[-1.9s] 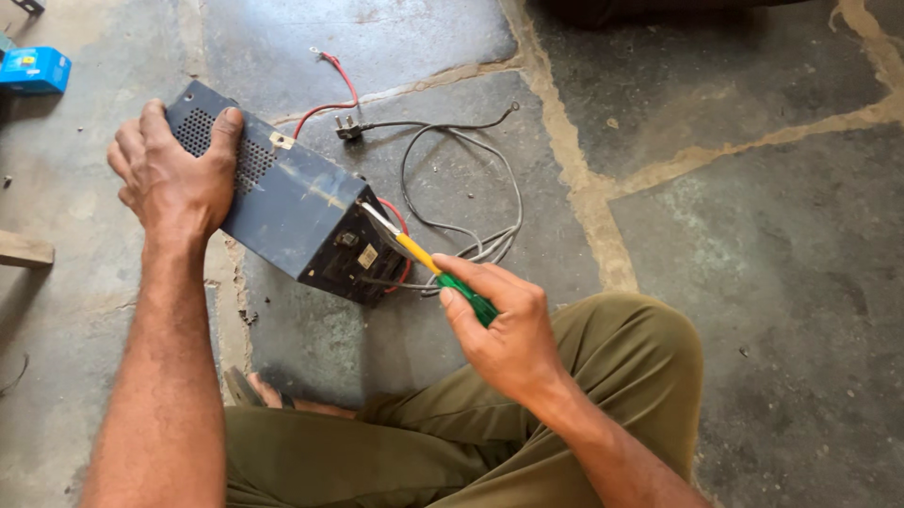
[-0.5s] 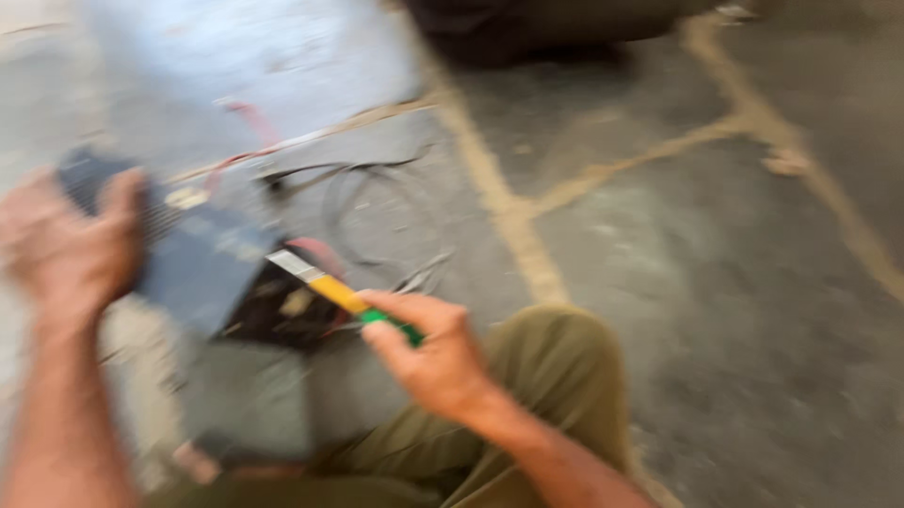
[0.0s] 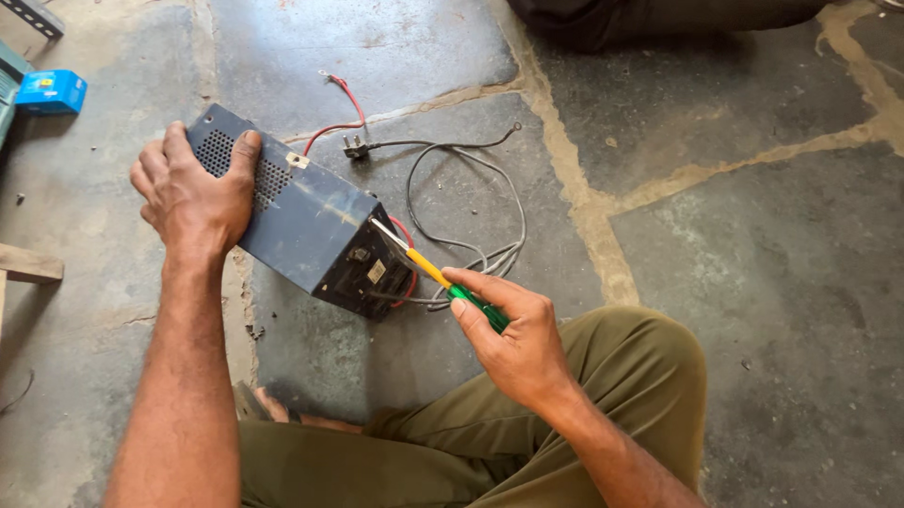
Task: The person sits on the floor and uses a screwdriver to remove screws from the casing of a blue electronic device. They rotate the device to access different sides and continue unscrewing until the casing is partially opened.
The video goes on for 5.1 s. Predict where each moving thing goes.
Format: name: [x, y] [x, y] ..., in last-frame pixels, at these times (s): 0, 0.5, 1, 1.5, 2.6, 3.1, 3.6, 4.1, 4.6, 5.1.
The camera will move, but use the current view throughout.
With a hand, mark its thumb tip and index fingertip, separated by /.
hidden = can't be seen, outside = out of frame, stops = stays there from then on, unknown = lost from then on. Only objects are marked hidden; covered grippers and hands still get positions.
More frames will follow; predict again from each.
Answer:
blue metal electronic device with cables: [299, 216] [293, 216] [298, 216] [312, 231] [296, 208] [288, 211] [297, 209] [299, 209] [296, 220] [296, 220]
green and yellow screwdriver: [442, 279] [453, 275] [450, 267] [438, 271] [465, 260] [474, 260] [469, 258] [480, 270] [578, 218] [577, 213]
left hand: [256, 141]/[175, 129] [256, 143]/[181, 130] [256, 146]/[182, 130] [325, 194]/[317, 162] [371, 235]/[387, 205] [376, 232]/[387, 207] [375, 227]/[379, 204] [378, 227]/[379, 208] [274, 226]/[263, 222] [278, 331]/[280, 327]
right hand: [458, 307]/[452, 274] [482, 282]/[450, 268] [459, 276]/[434, 257] [433, 279]/[439, 251] [501, 282]/[506, 255] [509, 289]/[519, 254] [499, 297]/[513, 261] [505, 300]/[517, 278] [624, 253]/[617, 242] [610, 251]/[591, 236]

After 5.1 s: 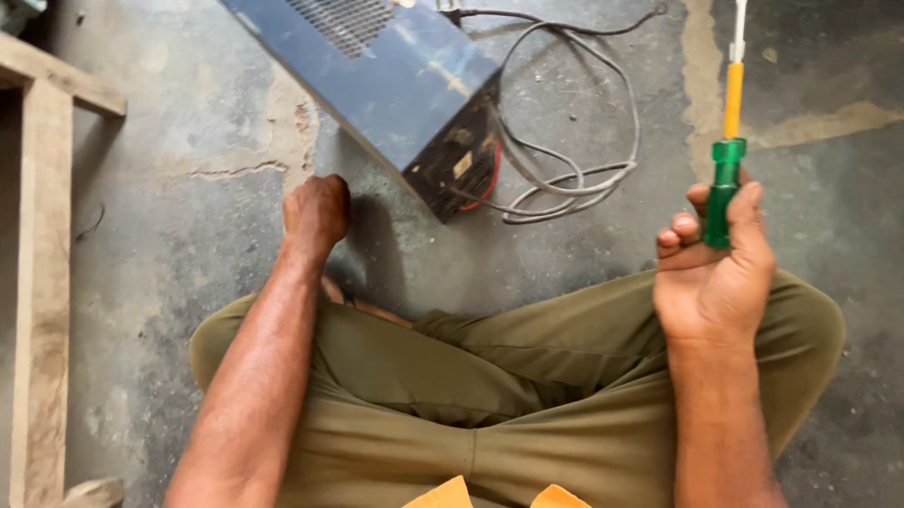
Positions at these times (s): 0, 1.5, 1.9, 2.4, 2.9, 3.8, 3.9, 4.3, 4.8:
green and yellow screwdriver: [732, 130] [484, 278] [491, 270] [489, 261] [502, 257] [506, 256] [491, 268] [506, 263] [501, 233]
left hand: [335, 208]/[336, 204] [448, 233]/[450, 234] [447, 231]/[449, 238] [456, 218]/[463, 228] [464, 207]/[476, 216] [464, 199]/[483, 198] [462, 199]/[482, 198] [472, 206]/[484, 202] [473, 205]/[487, 206]
right hand: [764, 186]/[736, 163] [485, 291]/[509, 311] [501, 273]/[487, 289] [485, 276]/[496, 246] [505, 263]/[496, 249] [489, 269]/[493, 244] [501, 266]/[472, 269] [512, 258]/[498, 267] [499, 230]/[504, 238]

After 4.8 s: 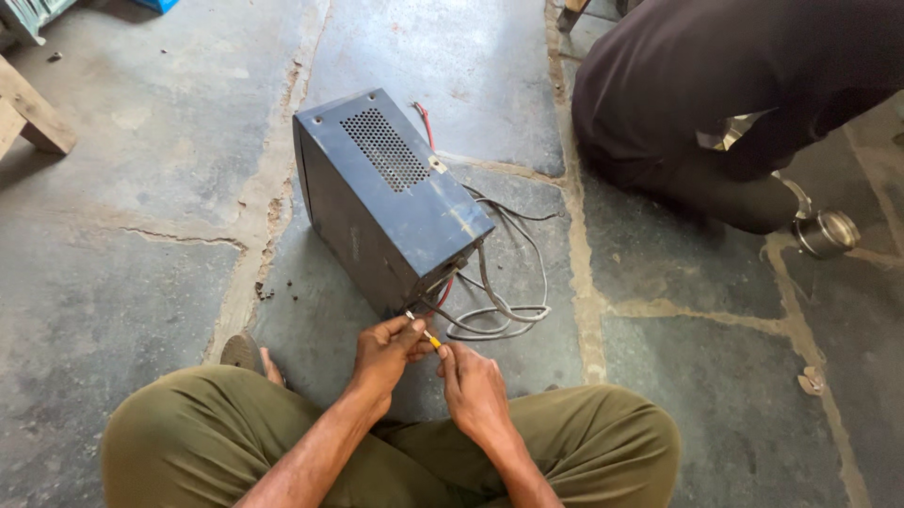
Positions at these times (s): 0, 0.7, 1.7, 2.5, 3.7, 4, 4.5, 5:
green and yellow screwdriver: [444, 351] [445, 348] [484, 347] [477, 349] [467, 379] [471, 385] [459, 385] [462, 384]
left hand: [419, 324]/[428, 327] [415, 322]/[426, 325] [395, 322]/[401, 322] [391, 323]/[402, 318] [293, 279]/[294, 280] [294, 281]/[292, 279] [292, 295]/[283, 281] [316, 300]/[302, 279]
right hand: [444, 348]/[444, 356] [439, 346]/[443, 351] [470, 338]/[484, 338] [464, 339]/[477, 338] [471, 384]/[473, 377] [472, 393]/[476, 385] [460, 397]/[460, 380] [472, 394]/[463, 381]

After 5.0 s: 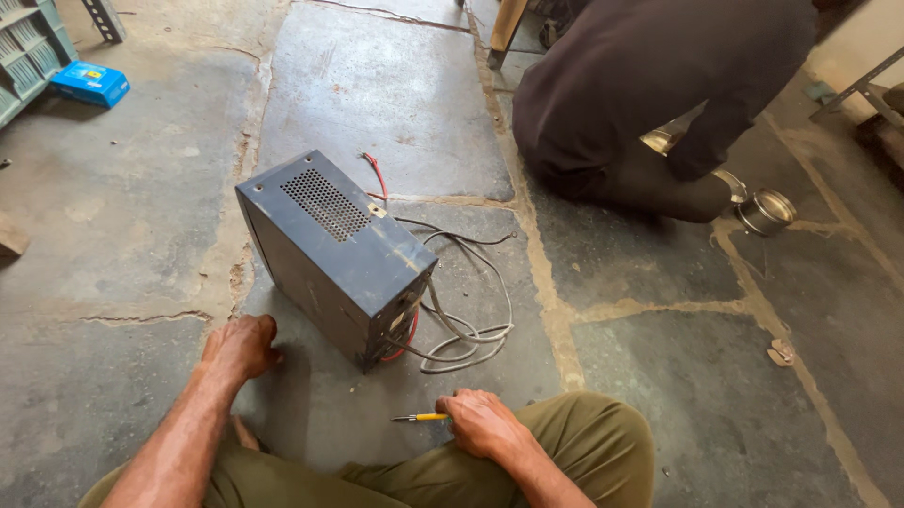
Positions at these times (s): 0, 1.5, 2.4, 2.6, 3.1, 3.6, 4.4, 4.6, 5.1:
green and yellow screwdriver: [444, 416] [430, 387] [414, 413] [411, 409] [411, 407] [414, 411] [413, 411] [409, 410] [426, 354]
left hand: [286, 357]/[270, 339] [389, 375]/[394, 391] [395, 396]/[394, 408] [392, 391]/[392, 403] [389, 386]/[391, 397] [399, 387]/[393, 401] [400, 384]/[394, 398] [401, 381]/[396, 396] [398, 379]/[398, 388]
right hand: [455, 424]/[445, 413] [436, 409]/[443, 393] [414, 452]/[423, 424] [413, 446]/[419, 417] [417, 441]/[420, 416] [414, 441]/[422, 420] [412, 438]/[425, 407] [422, 440]/[424, 418] [435, 421]/[433, 390]

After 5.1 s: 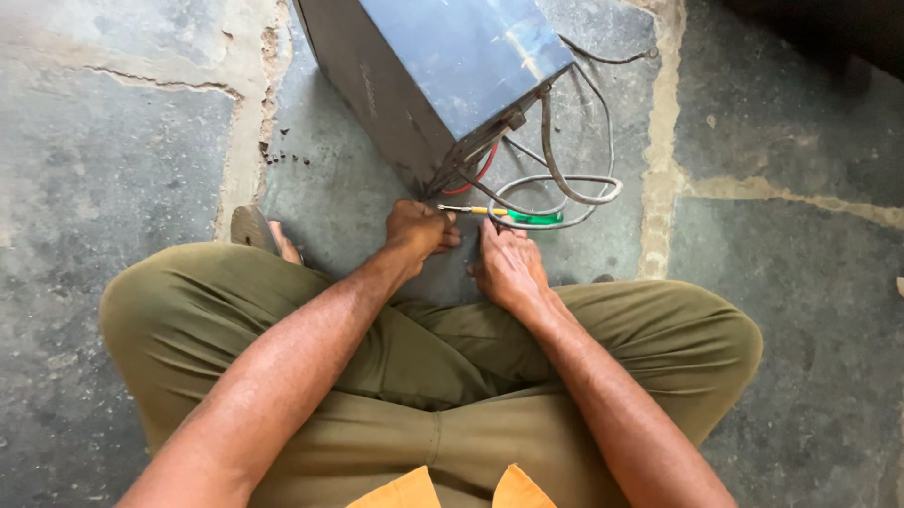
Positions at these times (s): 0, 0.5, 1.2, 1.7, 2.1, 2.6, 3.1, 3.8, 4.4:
blue metal electronic device with cables: [435, 73] [435, 73] [433, 21] [460, 61] [444, 75] [407, 35] [407, 14] outside outside
green and yellow screwdriver: [504, 213] [504, 213] [504, 213] [504, 213] [504, 213] [504, 213] [504, 213] [525, 211] outside
left hand: [455, 210]/[453, 220] [356, 146]/[346, 152] outside [308, 8]/[359, 40] [328, 44]/[393, 75] [324, 37]/[334, 71] outside/[316, 11] outside [549, 32]/[568, 14]
right hand: [486, 261]/[490, 229] [455, 250]/[475, 232] [428, 194]/[534, 141] [449, 222]/[584, 128] [437, 172]/[567, 26] [403, 94]/outside [646, 48]/[650, 48] [542, 231]/[548, 213] outside

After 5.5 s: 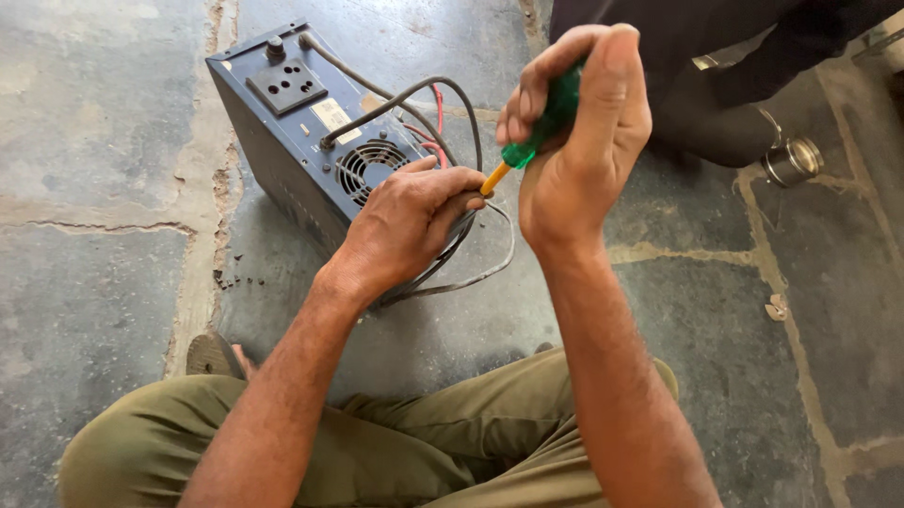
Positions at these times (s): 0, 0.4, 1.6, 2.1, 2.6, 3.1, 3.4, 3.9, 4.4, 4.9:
blue metal electronic device with cables: [328, 162] [329, 162] hidden hidden [408, 247] [306, 142] [305, 140] [308, 143] [302, 146] [297, 145]
green and yellow screwdriver: [508, 162] [510, 162] hidden hidden [414, 161] [518, 167] [514, 145] [515, 159] stops
right hand: [631, 64]/[555, 90] [566, 83]/[541, 60] [375, 184]/[394, 190] [430, 166]/[455, 169] [425, 153]/[459, 146] [513, 135]/[546, 119] [514, 113]/[540, 98] [486, 163]/[475, 103] [523, 144]/[521, 131] [532, 151]/[533, 120]

